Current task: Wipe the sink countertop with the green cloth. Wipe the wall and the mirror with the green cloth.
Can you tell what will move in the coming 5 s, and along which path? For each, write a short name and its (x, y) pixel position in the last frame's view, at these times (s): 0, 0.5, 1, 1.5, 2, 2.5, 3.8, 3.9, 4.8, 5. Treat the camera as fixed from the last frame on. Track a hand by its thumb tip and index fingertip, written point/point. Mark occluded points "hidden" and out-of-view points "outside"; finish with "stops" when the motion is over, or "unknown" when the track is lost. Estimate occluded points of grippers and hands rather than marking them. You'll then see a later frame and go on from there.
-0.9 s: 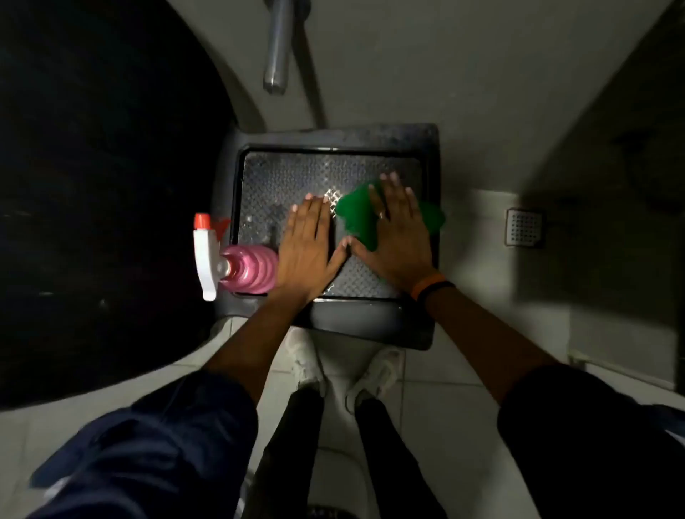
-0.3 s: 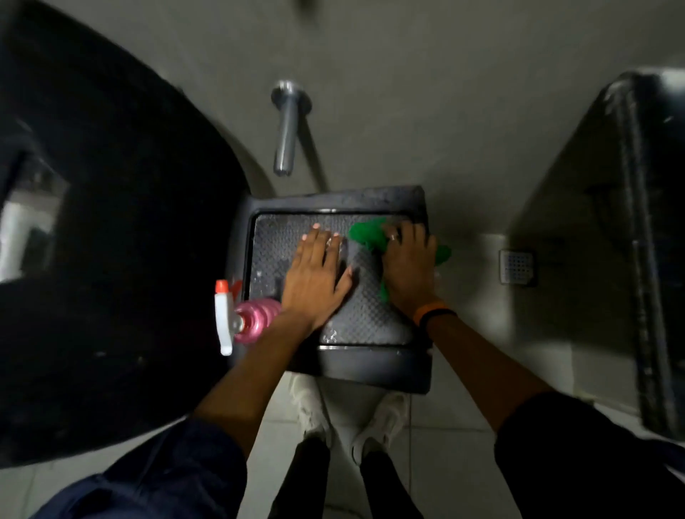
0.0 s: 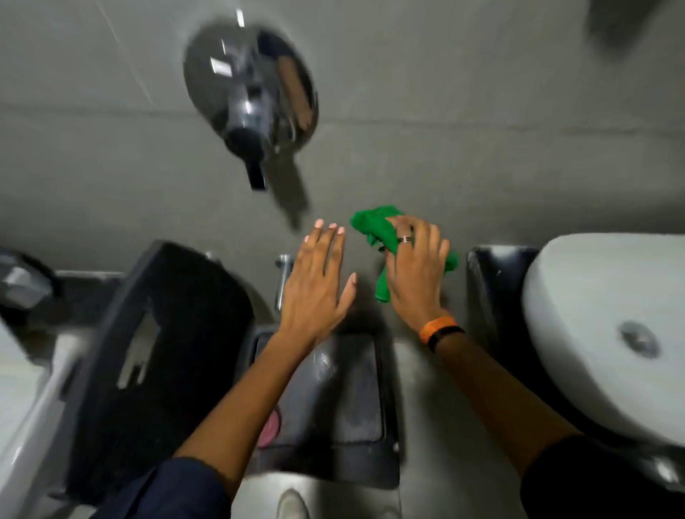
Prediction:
green cloth: (398, 244) hidden hidden hidden hidden hidden outside outside outside outside

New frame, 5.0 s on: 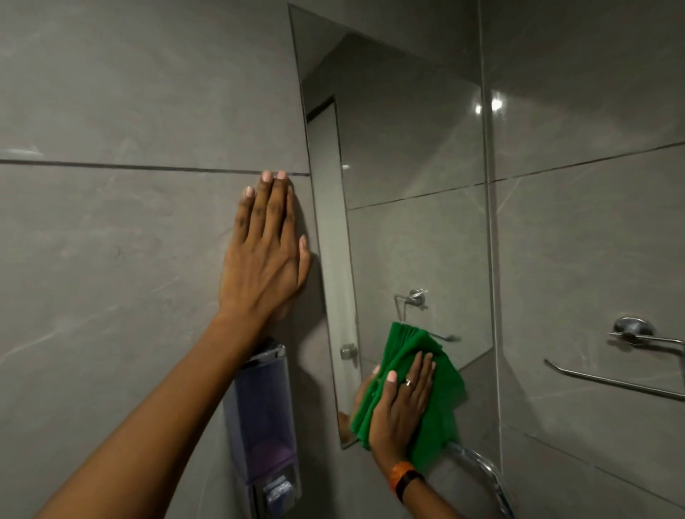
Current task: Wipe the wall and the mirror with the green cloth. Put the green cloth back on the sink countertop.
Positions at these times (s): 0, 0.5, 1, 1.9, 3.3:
green cloth: (412, 393) (376, 319) (365, 165) (182, 11) outside
left hand: (303, 232)/(280, 177) (302, 236)/(285, 179) (278, 184)/(256, 124) outside unknown
right hand: (391, 373)/(418, 358) (347, 291)/(381, 277) (324, 112)/(370, 111) outside outside

